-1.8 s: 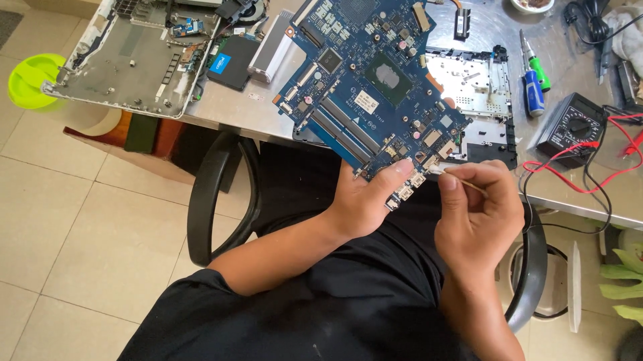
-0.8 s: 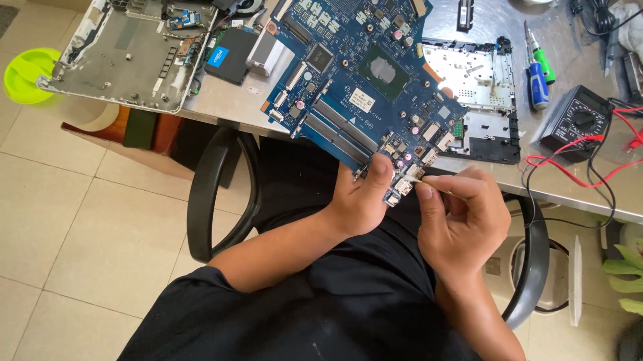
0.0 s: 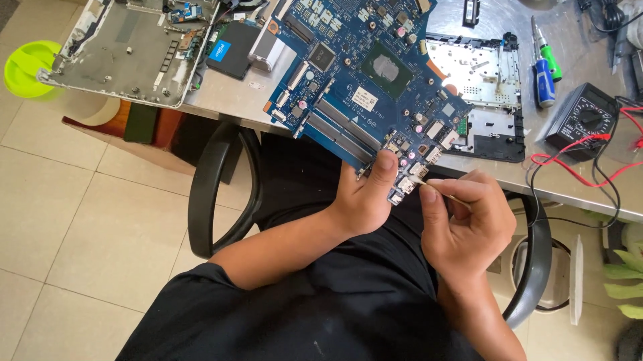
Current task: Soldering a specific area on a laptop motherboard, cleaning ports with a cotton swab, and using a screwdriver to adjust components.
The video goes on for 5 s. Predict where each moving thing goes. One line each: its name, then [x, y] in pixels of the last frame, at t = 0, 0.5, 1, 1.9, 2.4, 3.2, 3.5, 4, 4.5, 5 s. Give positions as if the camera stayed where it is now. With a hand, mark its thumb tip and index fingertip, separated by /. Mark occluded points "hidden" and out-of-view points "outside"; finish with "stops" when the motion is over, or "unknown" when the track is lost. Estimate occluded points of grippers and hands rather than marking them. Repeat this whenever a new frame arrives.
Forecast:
blue laptop motherboard: [368, 84] [366, 81] [381, 77] [396, 85] [378, 97] [374, 94] [397, 97] [404, 100] [410, 99] [386, 92]
wooden cotton swab: [438, 192] [427, 199] [446, 187] [425, 208] [443, 193] [443, 191] [460, 196] [474, 198] [467, 194] [458, 181]
left hand: [342, 149]/[338, 127] [342, 155]/[340, 133] [345, 162]/[346, 139] [411, 162]/[414, 124] [395, 165]/[390, 178] [400, 163]/[376, 191] [413, 168]/[405, 169] [417, 176]/[421, 174] [417, 173]/[420, 155] [405, 163]/[399, 132]
right hand: [426, 184]/[433, 185] [415, 191]/[422, 190] [430, 182]/[435, 180] [416, 202]/[428, 199] [446, 193]/[478, 195] [455, 188]/[482, 198] [463, 194]/[497, 204] [485, 198]/[516, 211] [479, 193]/[504, 200] [464, 185]/[484, 193]

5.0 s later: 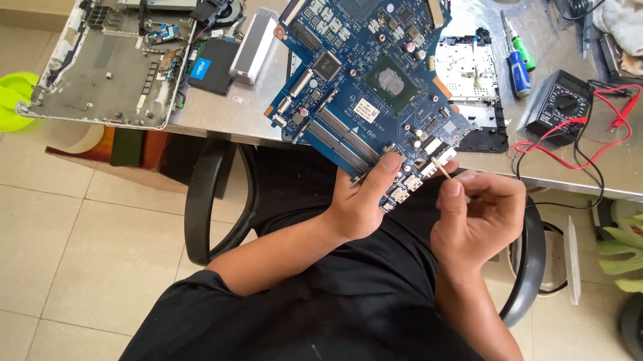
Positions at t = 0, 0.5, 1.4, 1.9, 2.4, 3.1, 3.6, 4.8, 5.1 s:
blue laptop motherboard: [370, 96] [385, 102] [377, 98] [389, 99] [370, 93] [366, 94] [365, 96] [355, 89] [361, 89]
wooden cotton swab: [448, 176] [449, 176] [448, 174] [449, 176] [443, 181] [427, 179] [462, 175] [417, 184] [417, 184]
left hand: [395, 164]/[386, 134] [420, 170]/[407, 127] [407, 171]/[389, 126] [408, 171]/[391, 124] [404, 168]/[388, 121] [395, 165]/[379, 121] [358, 170]/[408, 135] [344, 163]/[399, 135] [349, 167]/[388, 131]
right hand: [454, 180]/[474, 185] [460, 172]/[458, 183] [452, 173]/[460, 175] [461, 174]/[447, 187] [445, 179]/[450, 182] [425, 178]/[431, 179] [466, 182]/[462, 172] [421, 187]/[422, 185] [419, 185]/[419, 183]

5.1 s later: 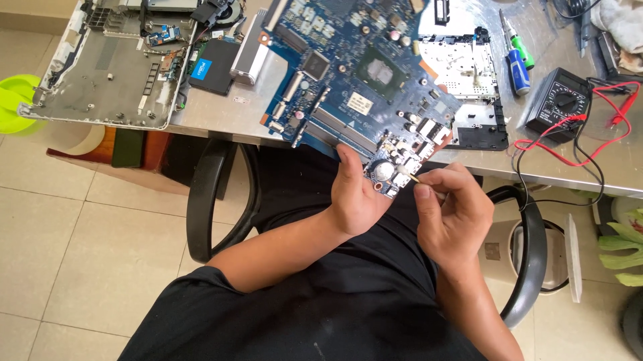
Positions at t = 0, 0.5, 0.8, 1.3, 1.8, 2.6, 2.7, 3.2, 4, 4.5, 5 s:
blue laptop motherboard: [362, 88] [357, 92] [363, 94] [364, 94] [368, 99] [384, 100] [400, 108] [378, 100] [380, 100] [375, 92] [376, 94]
left hand: [350, 165]/[389, 129] [354, 169]/[368, 130] [359, 169]/[363, 133] [362, 169]/[357, 144] [373, 183]/[363, 166] [377, 184]/[370, 167] [386, 184]/[377, 163] [406, 178]/[389, 141] [425, 172]/[413, 131] [401, 171]/[387, 142] [407, 168]/[395, 131]
right hand: [421, 183]/[420, 181] [421, 181]/[418, 181] [421, 181]/[417, 181] [434, 176]/[415, 180] [421, 178]/[428, 175] [422, 179]/[425, 172] [424, 180]/[424, 173] [421, 178]/[427, 176] [426, 176]/[436, 170] [420, 192]/[450, 178] [436, 177]/[435, 189]

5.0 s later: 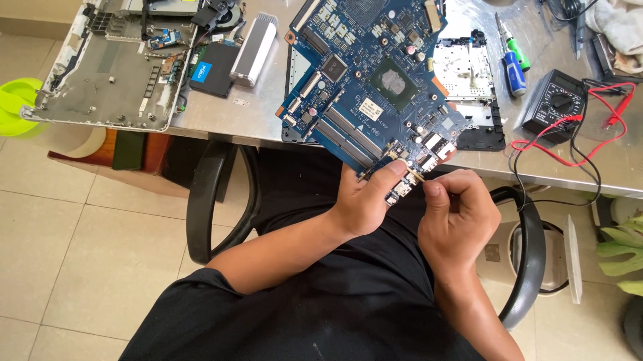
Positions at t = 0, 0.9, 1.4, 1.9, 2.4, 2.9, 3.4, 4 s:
blue laptop motherboard: [374, 95] [362, 93] [361, 95] [360, 96] [358, 96] [363, 96] stops
left hand: [405, 169]/[394, 132] [396, 161]/[380, 128] [402, 157]/[382, 120] [400, 156]/[379, 120] [405, 159]/[380, 120] [405, 160]/[384, 122] [411, 160]/[392, 121] [411, 162]/[393, 123]
right hand: [434, 177]/[433, 189] [420, 177]/[428, 175] [424, 177]/[431, 178] [436, 191]/[418, 186] [424, 187]/[430, 188] [436, 181]/[419, 195] [419, 179]/[429, 187] [421, 180]/[421, 188]

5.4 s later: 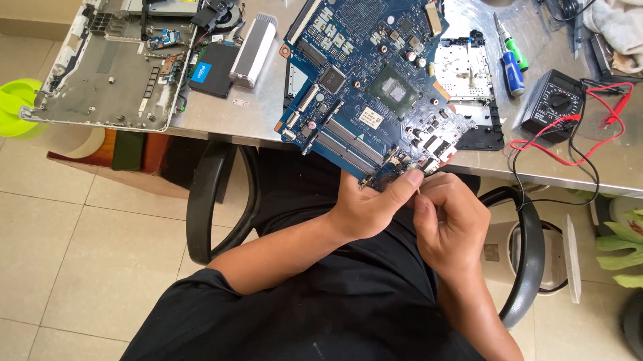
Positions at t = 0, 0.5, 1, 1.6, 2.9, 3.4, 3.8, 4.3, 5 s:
blue laptop motherboard: [375, 103] [379, 109] [374, 99] [377, 105] [376, 106] [372, 102] [370, 100] [368, 100] [358, 100]
left hand: [429, 173]/[409, 131] [437, 169]/[416, 128] [419, 170]/[399, 123] [427, 181]/[398, 130] [429, 176]/[408, 137] [428, 180]/[407, 130] [424, 183]/[403, 127] [417, 170]/[404, 127] [381, 167]/[372, 135]
right hand: [419, 194]/[415, 209] [421, 194]/[419, 205] [431, 198]/[422, 209] [421, 197]/[418, 208] [425, 198]/[418, 210] [432, 202]/[418, 215] [416, 205]/[416, 215] [420, 202]/[416, 213] [421, 199]/[415, 213]

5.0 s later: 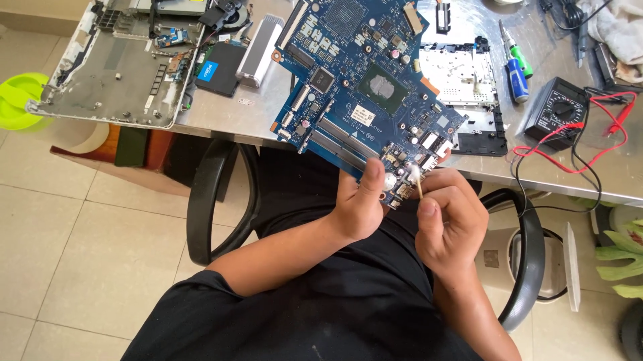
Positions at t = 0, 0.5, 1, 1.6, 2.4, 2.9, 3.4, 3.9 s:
blue laptop motherboard: [365, 101] [352, 102] [346, 104] [347, 103] [373, 105] [367, 106] [342, 99] [357, 79]
wooden cotton swab: [420, 191] [402, 193] [403, 191] [406, 195] [425, 198] [418, 194] [533, 97] [560, 29]
left hand: [386, 168]/[378, 136] [407, 179]/[396, 147] [411, 171]/[399, 141] [414, 170]/[404, 142] [432, 181]/[431, 156] [420, 183]/[410, 146] [389, 157]/[384, 131] [377, 141]/[367, 118]
right hand: [427, 200]/[419, 215] [407, 200]/[409, 212] [407, 199]/[410, 209] [410, 199]/[411, 209] [430, 204]/[426, 215] [422, 197]/[420, 212] [551, 104]/[531, 119] [564, 24]/[577, 35]

